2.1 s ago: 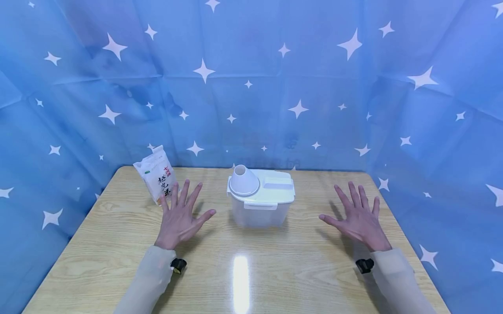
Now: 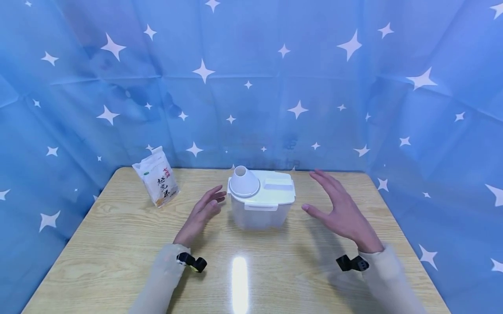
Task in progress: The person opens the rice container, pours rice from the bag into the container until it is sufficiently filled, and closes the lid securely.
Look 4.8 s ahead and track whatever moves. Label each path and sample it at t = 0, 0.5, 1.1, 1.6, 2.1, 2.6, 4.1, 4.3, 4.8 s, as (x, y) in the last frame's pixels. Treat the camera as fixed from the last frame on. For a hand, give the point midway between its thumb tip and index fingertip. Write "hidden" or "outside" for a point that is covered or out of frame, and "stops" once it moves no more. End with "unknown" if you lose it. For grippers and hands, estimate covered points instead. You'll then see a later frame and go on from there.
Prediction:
left hand: (225, 193) (233, 193) (242, 199) (246, 201) stops
right hand: (313, 190) (297, 196) (278, 205) (269, 209) (267, 210) (267, 209) (266, 203) stops

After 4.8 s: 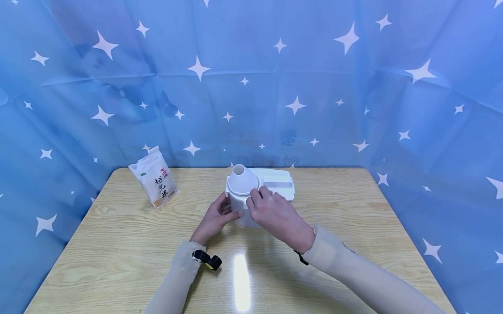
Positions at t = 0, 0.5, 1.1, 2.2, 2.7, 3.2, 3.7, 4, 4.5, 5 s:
left hand: (245, 200) (246, 201) (246, 201) (245, 200) (241, 198) (237, 182) (244, 180) (244, 179) (242, 175) (240, 169)
right hand: (264, 200) (262, 200) (264, 200) (269, 207) (278, 196) (286, 181) (290, 181) (291, 182) (290, 189) (285, 198)

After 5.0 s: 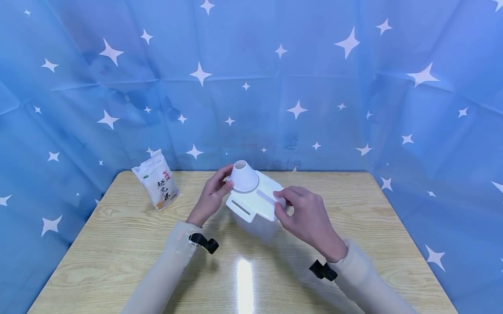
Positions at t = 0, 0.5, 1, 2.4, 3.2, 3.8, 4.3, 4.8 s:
left hand: (240, 173) (239, 179) (243, 202) (251, 199) (252, 211) (257, 209) stops
right hand: (284, 201) (284, 202) (285, 201) (279, 210) (272, 216) stops

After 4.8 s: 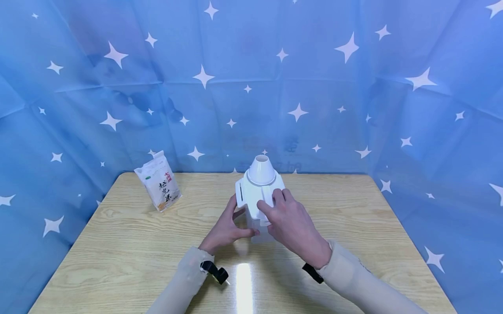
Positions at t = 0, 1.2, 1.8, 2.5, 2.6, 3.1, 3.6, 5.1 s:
right hand: (275, 215) (276, 219) (274, 221) (270, 221) (270, 219) (280, 204) (285, 179) (280, 191)

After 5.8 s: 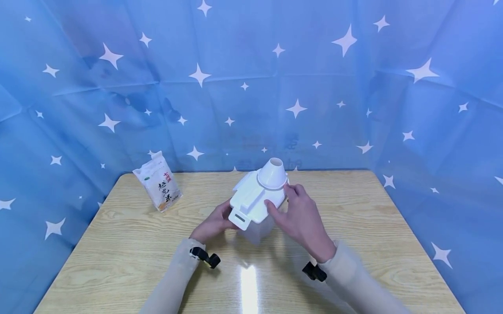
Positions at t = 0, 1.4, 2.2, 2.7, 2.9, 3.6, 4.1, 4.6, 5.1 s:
right hand: (281, 196) (286, 172) (288, 181) (291, 185) (291, 183) (287, 179) (289, 182) (289, 187) (289, 187)

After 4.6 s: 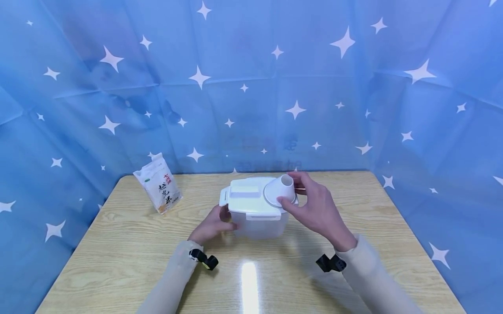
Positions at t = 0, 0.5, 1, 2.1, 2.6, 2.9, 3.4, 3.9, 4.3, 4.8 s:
right hand: (289, 188) (289, 188) (280, 197) (258, 222) (263, 214) (262, 213) (259, 213) (253, 213) stops

